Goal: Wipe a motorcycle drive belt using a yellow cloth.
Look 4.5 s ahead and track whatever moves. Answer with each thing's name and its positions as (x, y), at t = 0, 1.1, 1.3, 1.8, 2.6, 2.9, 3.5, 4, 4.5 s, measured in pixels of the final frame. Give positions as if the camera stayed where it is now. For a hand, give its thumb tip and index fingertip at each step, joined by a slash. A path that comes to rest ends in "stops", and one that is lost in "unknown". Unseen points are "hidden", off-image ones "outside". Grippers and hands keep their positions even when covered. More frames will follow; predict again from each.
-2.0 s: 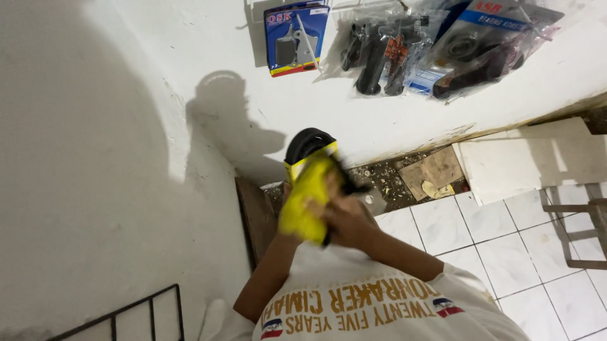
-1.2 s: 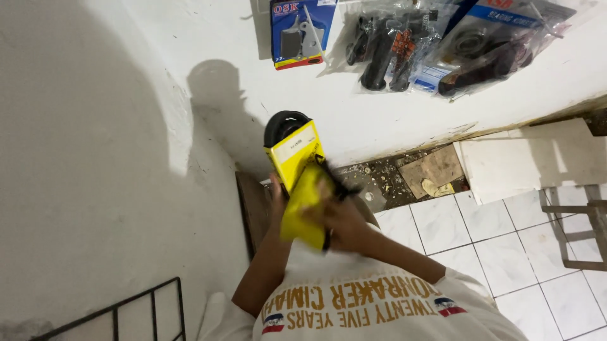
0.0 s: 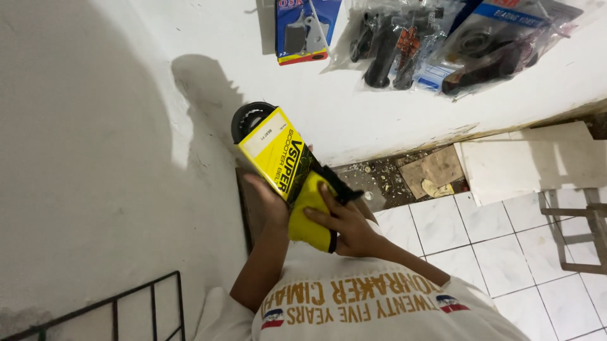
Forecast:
black drive belt in yellow sleeve: (285, 163) (308, 187) (311, 191) (321, 206) (313, 216) (326, 204) (323, 199) (301, 171) (303, 169)
yellow cloth with black trim: (316, 210) (338, 188) (345, 202) (368, 176) (348, 172) (350, 145) (355, 150) (318, 226) (323, 224)
left hand: (244, 173)/(288, 142) (295, 170)/(317, 174) (300, 172)/(317, 180) (314, 183)/(325, 191) (304, 178)/(322, 186) (313, 185)/(324, 192) (308, 177)/(327, 189) (284, 164)/(316, 176) (289, 162)/(312, 172)
right hand: (319, 233)/(307, 211) (326, 191)/(327, 186) (324, 204)/(331, 201) (351, 185)/(350, 177) (357, 217)/(330, 177) (365, 175)/(364, 149) (361, 181)/(356, 156) (316, 246)/(306, 233) (327, 233)/(314, 218)

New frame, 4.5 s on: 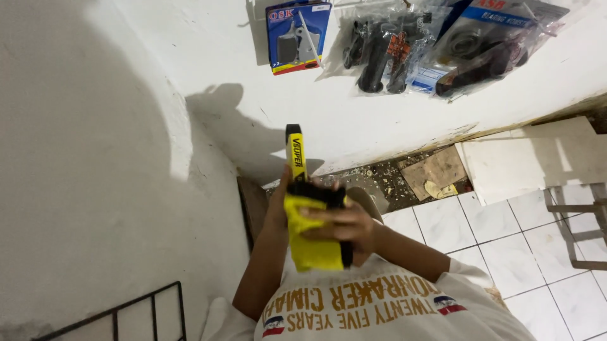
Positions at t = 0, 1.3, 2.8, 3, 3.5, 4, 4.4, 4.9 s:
black drive belt in yellow sleeve: (299, 175) (314, 202) (291, 167) (310, 201) (289, 174) (287, 170) (276, 173) (281, 170)
yellow cloth with black trim: (317, 227) (345, 178) (312, 205) (329, 161) (314, 218) (352, 167) (355, 179) (349, 177)
left hand: (284, 169)/(307, 177) (302, 180)/(324, 182) (277, 172)/(302, 173) (296, 176)/(317, 175) (271, 173)/(293, 166) (287, 184)/(293, 168) (279, 186)/(274, 166) (281, 185)/(286, 168)
right hand: (321, 237)/(308, 222) (326, 204)/(330, 179) (313, 234)/(300, 215) (323, 190)/(320, 166) (311, 238)/(309, 224) (335, 194)/(346, 155) (346, 200)/(346, 165) (336, 200)/(335, 173)

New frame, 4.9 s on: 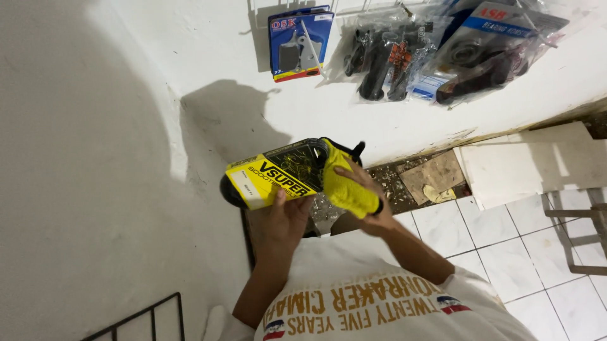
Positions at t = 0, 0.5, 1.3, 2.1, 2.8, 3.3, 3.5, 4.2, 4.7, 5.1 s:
black drive belt in yellow sleeve: (281, 174) (314, 185) (328, 160) (338, 150) (323, 172) (320, 177) (313, 168) (319, 180) (319, 181) (309, 176)
yellow cloth with black trim: (349, 182) (377, 155) (330, 214) (336, 199) (333, 227) (347, 167) (324, 230) (347, 169) (340, 186) (318, 239)
left hand: (281, 190)/(285, 172) (294, 198)/(314, 188) (332, 216)/(314, 167) (333, 220)/(333, 198) (334, 220)/(327, 187) (335, 228)/(315, 185) (327, 228)/(312, 185) (331, 231)/(310, 186) (332, 237)/(315, 183) (330, 230)/(313, 181)
right hand: (336, 204)/(334, 178) (365, 165)/(367, 141) (321, 220)/(319, 215) (318, 220)/(319, 201) (320, 240)/(316, 232) (326, 207)/(329, 177) (310, 234)/(309, 223) (329, 204)/(334, 171) (323, 210)/(324, 193) (320, 261)/(305, 241)

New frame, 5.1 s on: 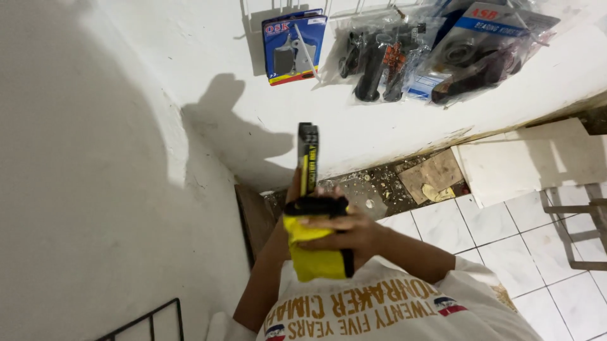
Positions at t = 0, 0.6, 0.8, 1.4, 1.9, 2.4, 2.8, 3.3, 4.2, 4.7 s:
black drive belt in yellow sleeve: (308, 175) (310, 168) (313, 182) (317, 185) (321, 190) (324, 195) (314, 201) (322, 195) stops
yellow cloth with black trim: (319, 239) (320, 219) (335, 178) (342, 176) (353, 165) (354, 159) (343, 182) (358, 159) (360, 155) (342, 176)
left hand: (331, 230)/(312, 180) (332, 226)/(310, 177) (332, 228)/(313, 178) (330, 230)/(312, 184) (330, 240)/(313, 183) (332, 242)/(316, 180) (324, 256)/(332, 225) (317, 260)/(330, 225) (322, 248)/(335, 218) (325, 249)/(334, 223)
right hand: (322, 260)/(306, 241) (310, 253)/(304, 227) (318, 199)/(320, 172) (318, 197)/(325, 169) (331, 197)/(335, 167) (327, 187)/(334, 153) (324, 195)/(325, 185) (332, 188)/(341, 159) (346, 179)/(346, 149) (329, 213)/(325, 176)

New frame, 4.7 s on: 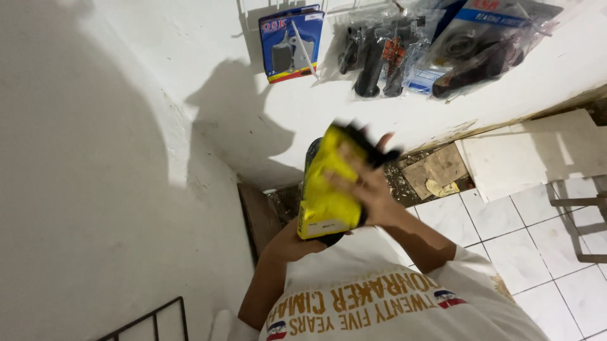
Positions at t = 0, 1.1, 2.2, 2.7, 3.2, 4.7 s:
black drive belt in yellow sleeve: (321, 194) (318, 189) (309, 192) (314, 194) (309, 191) (316, 191)
yellow cloth with black trim: (340, 174) (354, 163) (343, 178) (350, 173) (343, 185) (349, 158)
left hand: (325, 248)/(334, 222) (324, 247)/(335, 218) (311, 248)/(322, 216) (317, 250)/(328, 226) (315, 247)/(323, 216) (322, 249)/(331, 224)
right hand: (328, 211)/(322, 175) (348, 201)/(343, 158) (331, 206)/(330, 180) (338, 209)/(336, 174) (328, 209)/(326, 187) (327, 191)/(331, 160)

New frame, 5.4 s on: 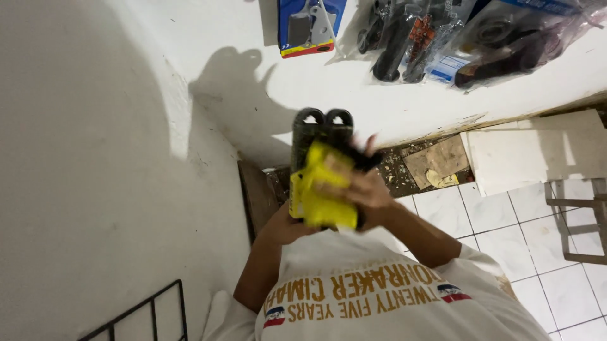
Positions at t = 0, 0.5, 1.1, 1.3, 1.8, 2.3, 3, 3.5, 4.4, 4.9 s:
black drive belt in yellow sleeve: (315, 169) (326, 167) (324, 161) (330, 188) (333, 188) (334, 184) (337, 155) (334, 165) (337, 181) (334, 184)
yellow cloth with black trim: (332, 185) (331, 179) (319, 212) (348, 151) (349, 152) (349, 141) (320, 192) (330, 176) (364, 139) (363, 141)
left hand: (319, 227)/(324, 202) (324, 230)/(334, 207) (326, 232)/(333, 206) (324, 239)/(337, 216) (330, 233)/(338, 202) (328, 230)/(336, 202) (329, 219)/(333, 193) (329, 228)/(338, 204) (328, 235)/(339, 213) (325, 235)/(334, 203)
right hand: (315, 198)/(314, 183) (322, 193)/(320, 184) (320, 237)/(306, 221) (335, 191)/(332, 150) (330, 188)/(333, 149) (338, 178)/(336, 137) (311, 200)/(303, 185) (314, 204)/(315, 172) (352, 158)/(349, 136) (337, 172)/(342, 142)

